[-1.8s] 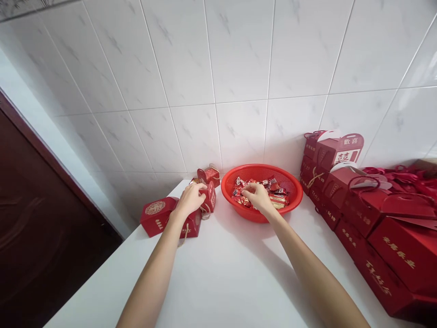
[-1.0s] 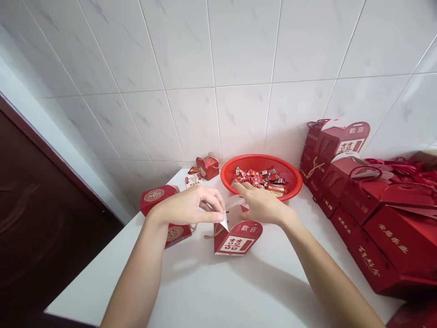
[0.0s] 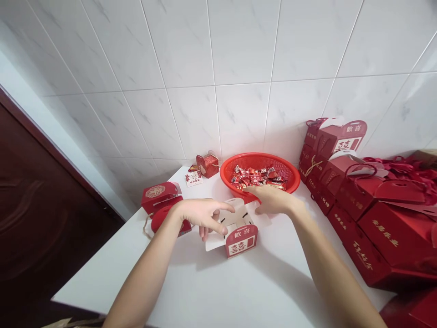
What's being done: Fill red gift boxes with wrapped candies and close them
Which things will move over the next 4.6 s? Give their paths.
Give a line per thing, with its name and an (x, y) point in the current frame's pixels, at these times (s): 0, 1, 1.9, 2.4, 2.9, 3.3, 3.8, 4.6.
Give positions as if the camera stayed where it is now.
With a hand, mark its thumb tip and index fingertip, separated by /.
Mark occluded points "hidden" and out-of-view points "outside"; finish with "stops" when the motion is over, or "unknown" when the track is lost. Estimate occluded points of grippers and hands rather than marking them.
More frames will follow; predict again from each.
open red gift box with rope handles: (238, 231) (250, 236) stops
handful of red wrapped candies: hidden hidden hidden hidden hidden (261, 181) (261, 180) (264, 169)
left hand: (227, 235)/(235, 212) (247, 201)/(253, 186) (251, 189)/(249, 186) (256, 205)/(257, 188) (249, 198)/(251, 190) (249, 196)/(251, 193) (252, 193)/(250, 189) (249, 172)/(252, 165)
right hand: (258, 209)/(243, 193) (263, 196)/(256, 192) (254, 183)/(256, 184) (260, 174)/(264, 168) (259, 188)/(262, 179) (260, 189)/(261, 180) (261, 189)/(260, 182) (267, 169)/(266, 162)

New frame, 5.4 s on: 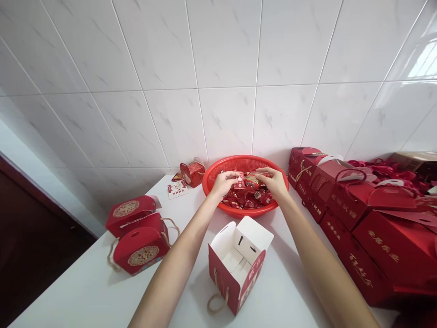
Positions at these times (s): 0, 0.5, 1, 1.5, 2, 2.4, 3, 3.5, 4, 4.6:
handful of red wrapped candies: (254, 177) (254, 173) (266, 172) (271, 172) (267, 172) (266, 173) (264, 173) (257, 181) (257, 178) (259, 176)
left hand: (241, 182)/(240, 176) (238, 182)/(239, 176) (232, 181)/(236, 174) (242, 212)/(243, 203) (236, 197)/(247, 192) (243, 192)/(247, 184) (246, 186)/(247, 179) (245, 180)/(247, 177) (245, 186)/(249, 177) (240, 180)/(242, 172)
right hand: (255, 174)/(255, 171) (256, 174)/(258, 171) (269, 163)/(270, 168) (269, 166)/(272, 166) (267, 168)/(269, 167) (266, 168)/(268, 167) (263, 169)/(265, 168) (255, 174)/(260, 175) (251, 181)/(256, 174) (253, 180)/(258, 173)

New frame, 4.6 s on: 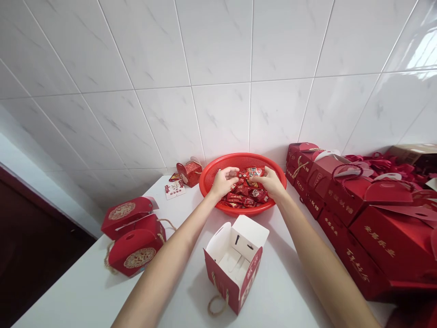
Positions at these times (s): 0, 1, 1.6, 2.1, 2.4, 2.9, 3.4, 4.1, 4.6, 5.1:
left hand: (236, 178)/(238, 170) (236, 207)/(242, 194) (233, 192)/(238, 188) (236, 211)/(234, 207) (239, 209)/(235, 208) (237, 188)/(242, 185) (222, 182)/(226, 175) (232, 205)/(228, 187) (231, 207)/(232, 187) (233, 206)/(234, 188)

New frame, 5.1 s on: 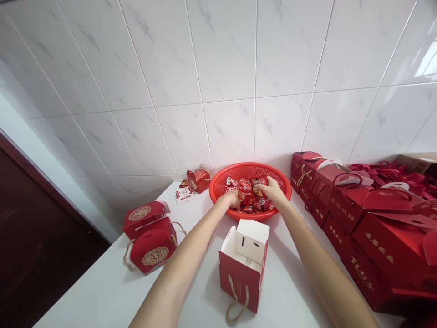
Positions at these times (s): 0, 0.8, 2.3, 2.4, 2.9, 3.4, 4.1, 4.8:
handful of red wrapped candies: (259, 185) (258, 184) (262, 183) (264, 181) (271, 179) (273, 177) (270, 177) (266, 178)
left hand: (239, 212)/(241, 195) (244, 192)/(244, 183) (239, 190)/(245, 187) (245, 199)/(251, 198) (254, 209)/(254, 206) (261, 206)/(264, 198) (256, 176)/(252, 176) (258, 175)/(256, 174)
right hand: (255, 185)/(259, 182) (256, 186)/(261, 183) (259, 183)/(263, 180) (260, 181)/(265, 179) (267, 177)/(272, 174) (270, 175)/(275, 173) (266, 178)/(272, 174) (260, 181)/(266, 175)

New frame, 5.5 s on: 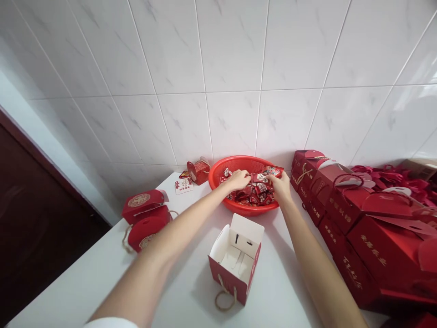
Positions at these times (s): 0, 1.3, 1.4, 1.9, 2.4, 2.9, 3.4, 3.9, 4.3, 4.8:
left hand: (248, 177)/(249, 180) (239, 182)/(234, 186) (238, 184)/(233, 186) (243, 193)/(244, 179) (246, 183)/(249, 176) (241, 189)/(240, 181) (247, 168)/(241, 175) (243, 172)/(246, 169) (239, 175)/(243, 174) (246, 197)/(251, 183)

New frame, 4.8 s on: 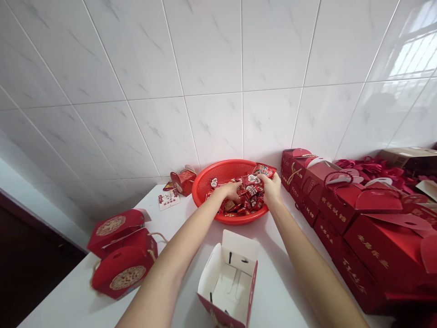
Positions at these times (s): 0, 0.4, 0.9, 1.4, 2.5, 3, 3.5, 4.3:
left hand: (238, 205)/(242, 189) (239, 191)/(238, 186) (224, 174)/(223, 167) (231, 196)/(224, 194) (235, 183)/(238, 179) unknown
right hand: (258, 174)/(264, 171) (257, 174)/(264, 171) (257, 174)/(263, 171) (257, 174)/(263, 171) (256, 174)/(262, 171) (256, 175)/(262, 171) (256, 175)/(261, 171) (249, 177)/(254, 172)

